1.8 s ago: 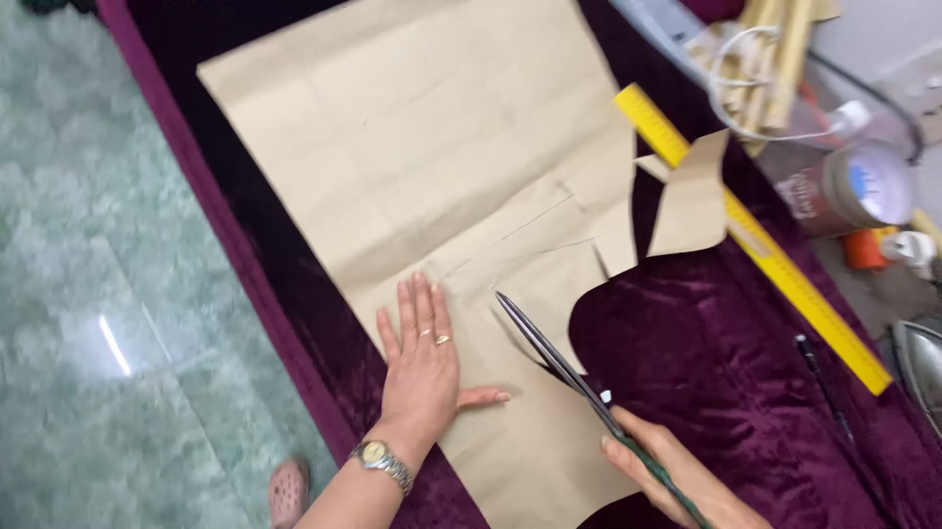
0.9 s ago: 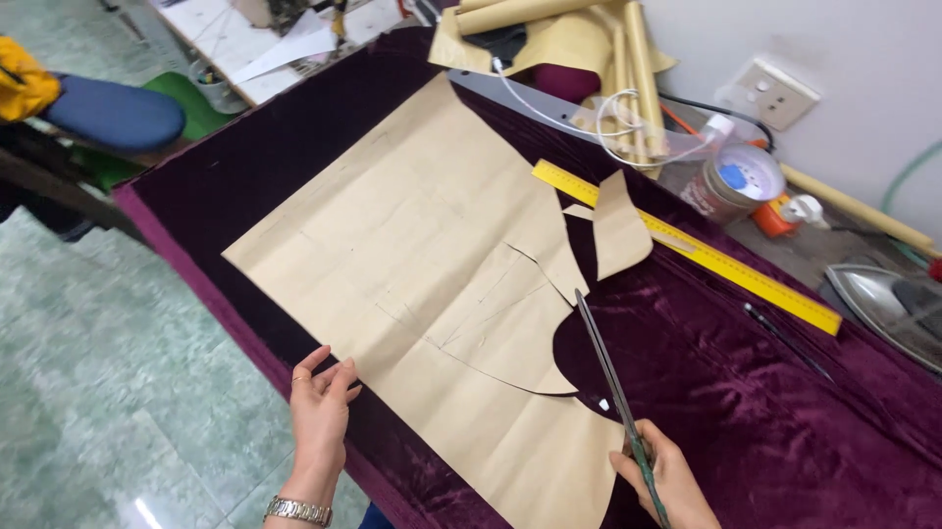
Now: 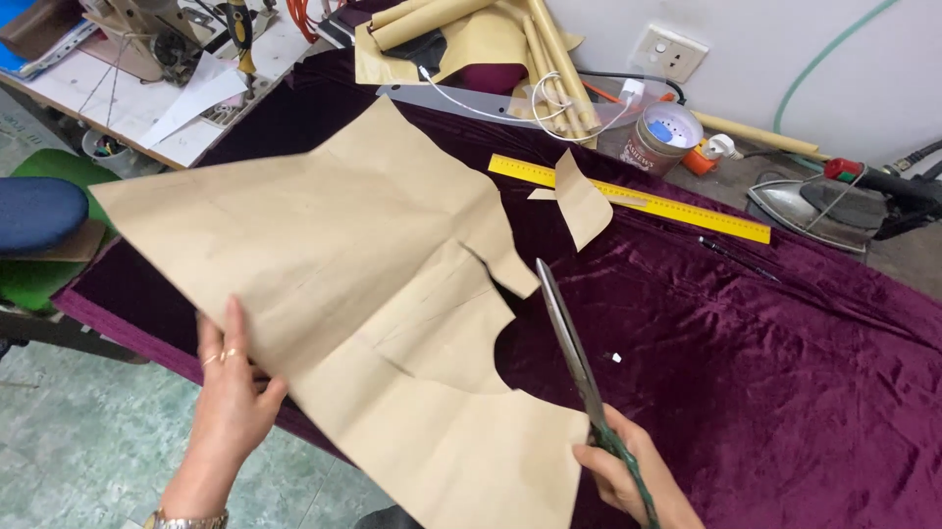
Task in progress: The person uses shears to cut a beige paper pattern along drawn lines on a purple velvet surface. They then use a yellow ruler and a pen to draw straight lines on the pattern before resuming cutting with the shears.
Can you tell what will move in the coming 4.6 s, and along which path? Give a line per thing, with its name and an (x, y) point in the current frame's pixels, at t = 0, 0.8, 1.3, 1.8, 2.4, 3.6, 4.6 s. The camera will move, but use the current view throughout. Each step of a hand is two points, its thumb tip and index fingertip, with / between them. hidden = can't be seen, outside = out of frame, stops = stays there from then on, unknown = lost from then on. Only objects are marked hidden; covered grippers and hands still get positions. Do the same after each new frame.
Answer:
green-handled shears: (595, 408) (536, 288) (557, 263) (587, 259) (579, 339) (583, 347) (596, 392)
beige paper pattern: (368, 294) (387, 269) (393, 266) (381, 272) (405, 292) (403, 288) (407, 268)
left hand: (275, 383)/(229, 299) (333, 439)/(321, 426) (280, 385)/(263, 369) (196, 409)/(199, 415) (210, 342)/(159, 317) (491, 461)/(506, 442) (344, 382)/(352, 374)
right hand: (572, 446)/(562, 414) (517, 308)/(533, 310) (547, 278)/(564, 284) (566, 288)/(581, 285) (558, 364)/(572, 362) (560, 369)/(572, 366) (598, 388)/(586, 427)

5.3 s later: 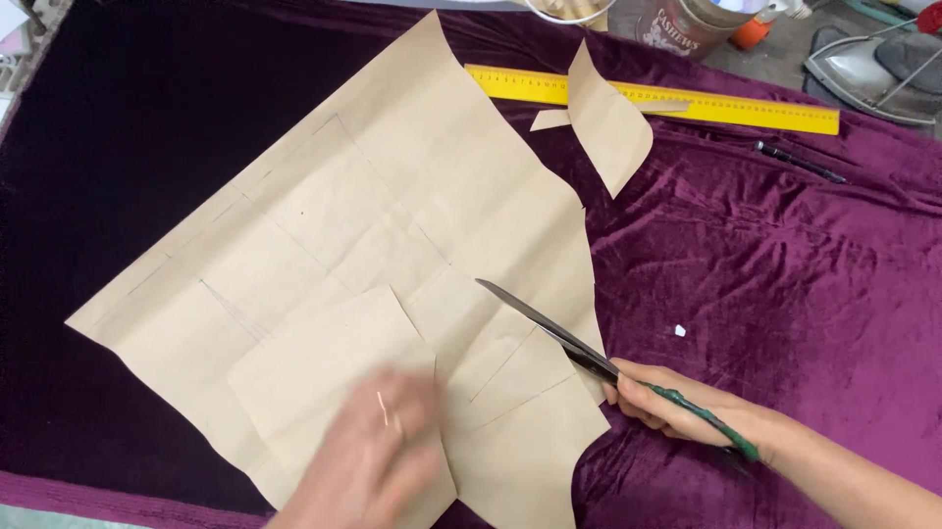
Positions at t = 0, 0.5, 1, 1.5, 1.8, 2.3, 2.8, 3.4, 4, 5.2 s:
green-handled shears: (615, 373) (611, 370) (605, 369) (606, 365) (607, 365) (611, 365) (611, 366) (597, 361) stops
left hand: (433, 444)/(449, 412) (462, 342)/(459, 283) (460, 347)/(466, 317) (461, 342)/(466, 317) (465, 342)/(468, 317) stops
right hand: (617, 383)/(612, 412) (615, 384)/(603, 403) (608, 378)/(595, 407) (612, 376)/(598, 404) (609, 377)/(606, 402) (611, 381)/(616, 402) (608, 382)/(615, 405) (599, 373)/(606, 401) (587, 367)/(597, 397) (587, 373)/(611, 401)

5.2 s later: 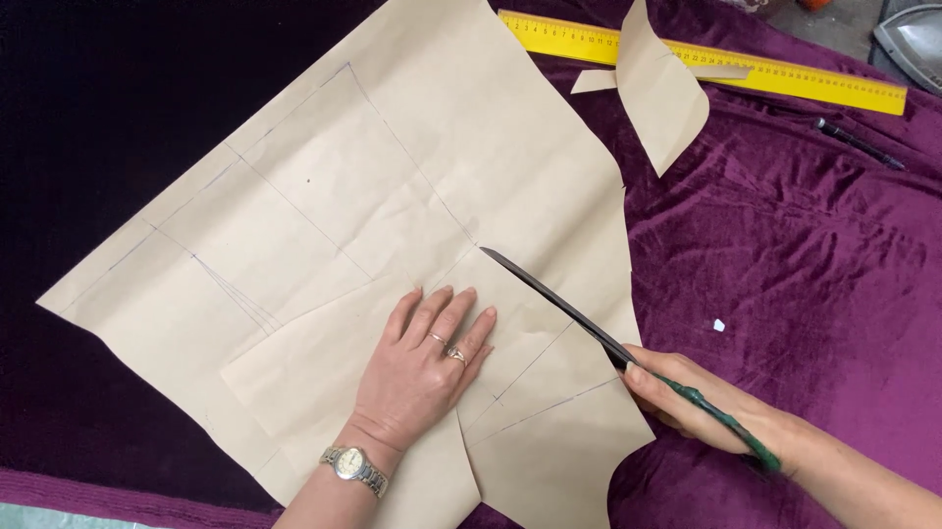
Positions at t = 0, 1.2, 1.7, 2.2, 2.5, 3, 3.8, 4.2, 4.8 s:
green-handled shears: (626, 359) (607, 352) (594, 352) (593, 353) (594, 356) (591, 357) (570, 333) stops
left hand: (491, 340)/(492, 312) (493, 341)/(495, 311) (492, 343)/(493, 313) (453, 311)/(458, 261) (457, 309)/(428, 233) stops
right hand: (622, 374)/(646, 404) (615, 374)/(605, 340) (590, 363)/(546, 361) (585, 366)/(566, 390) (585, 368)/(563, 394) (583, 370)/(552, 382) (570, 342)/(566, 334) (554, 344)/(517, 359) (566, 340)/(546, 331)

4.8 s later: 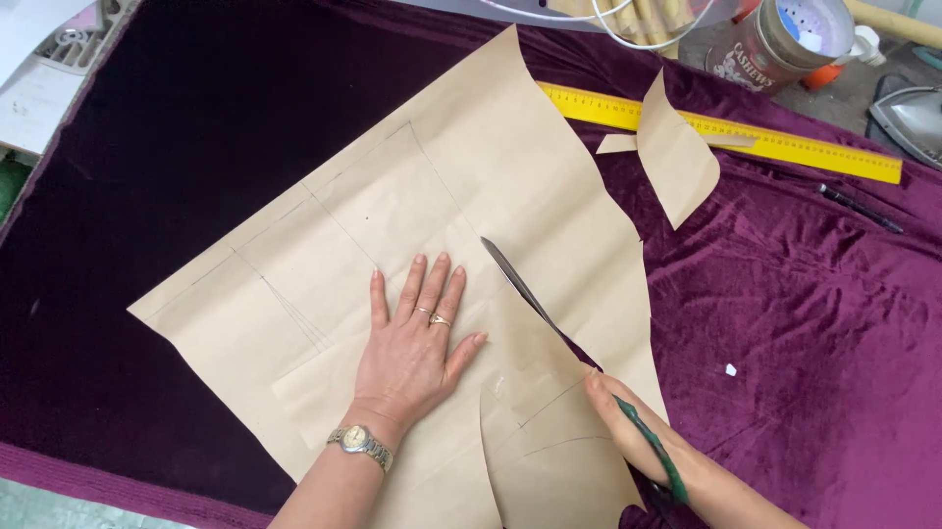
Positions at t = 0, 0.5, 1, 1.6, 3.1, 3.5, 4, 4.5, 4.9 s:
green-handled shears: (584, 366) (564, 343) (561, 343) (543, 323) (548, 317) (537, 298) (533, 295) (512, 271) (507, 267)
left hand: (484, 336)/(461, 269) (484, 336)/(460, 269) (484, 336)/(459, 267) (484, 335)/(458, 266) (444, 224)/(409, 160) (435, 219)/(414, 164) (434, 220)/(411, 165) stops
right hand: (588, 372)/(566, 364) (561, 349)/(520, 349) (559, 346)/(546, 392) (539, 321)/(512, 357) (547, 317)/(563, 351) (533, 300)/(556, 333) (530, 295)/(555, 328) (506, 270)/(529, 306) (504, 263)/(523, 301)

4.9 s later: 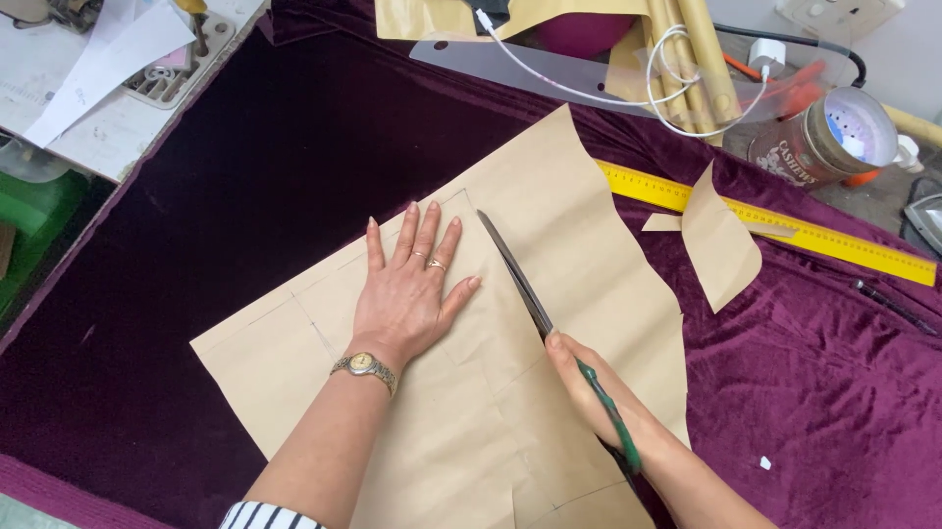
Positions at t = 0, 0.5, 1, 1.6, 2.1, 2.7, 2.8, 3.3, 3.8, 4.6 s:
green-handled shears: (552, 335) (539, 311) (529, 283) (632, 280) (684, 293) outside (935, 377) (765, 493) (825, 488) outside
beige paper pattern: (462, 353) (463, 353) (463, 351) (433, 384) (434, 383) (439, 416) (446, 411) (461, 416) stops
yellow ruler: (764, 223) (764, 223) (764, 223) (764, 223) (764, 223) (764, 223) (764, 223) (764, 223) (774, 225) (778, 401)
long beige paper offcut: hidden hidden hidden (593, 258) (580, 268) (836, 313) (838, 294) (858, 341) stops
small curved paper scrap: (720, 241) (720, 241) (720, 241) (720, 241) (720, 241) (764, 210) (728, 263) stops
thin paper strip: (748, 228) (748, 228) (748, 228) (748, 228) (748, 228) (748, 149) (613, 94) stops
left hand: (478, 280)/(457, 221) (482, 281)/(455, 219) (485, 278)/(457, 217) (488, 283)/(455, 222) (481, 290)/(449, 224) (477, 284)/(447, 216) (465, 297)/(435, 228) (580, 240)/(579, 217) (613, 188)/(612, 168) (398, 356)/(354, 376)
right hand: (551, 332)/(565, 371) (534, 309)/(526, 323) (523, 274)/(528, 292) (603, 296)/(630, 297) (655, 315)/(680, 316) outside (898, 398)/(926, 399) (732, 512)/(766, 525) unknown

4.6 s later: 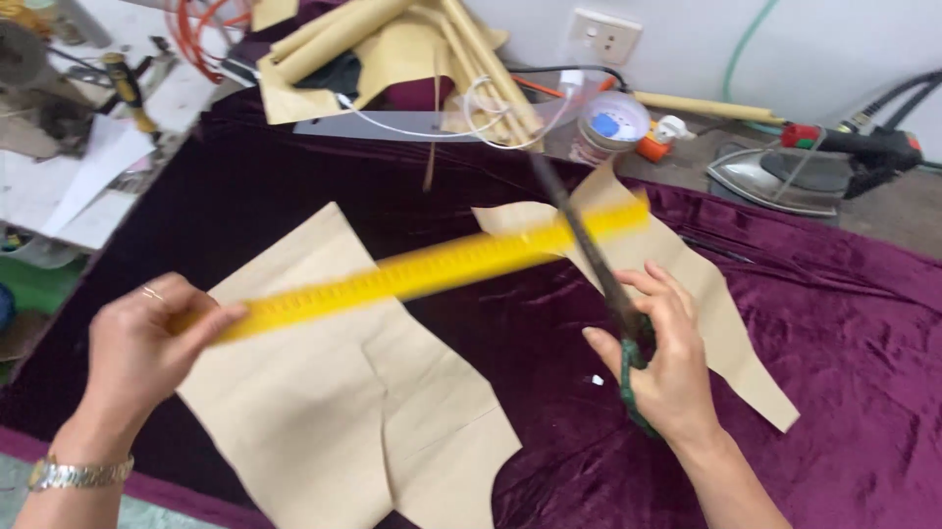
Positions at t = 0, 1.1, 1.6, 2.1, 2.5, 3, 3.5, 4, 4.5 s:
green-handled shears: (621, 312) (364, 346) (433, 377) stops
yellow ruler: (419, 273) (41, 220) (133, 327) (135, 335) (139, 337) (136, 334) (139, 335) stops
left hand: (243, 306)/(215, 322) (186, 346)/(198, 329) (122, 359)/(134, 351) (136, 357)/(142, 348) stops
right hand: (589, 336)/(623, 318) (339, 359)/(358, 364) (411, 384)/(437, 389) stops

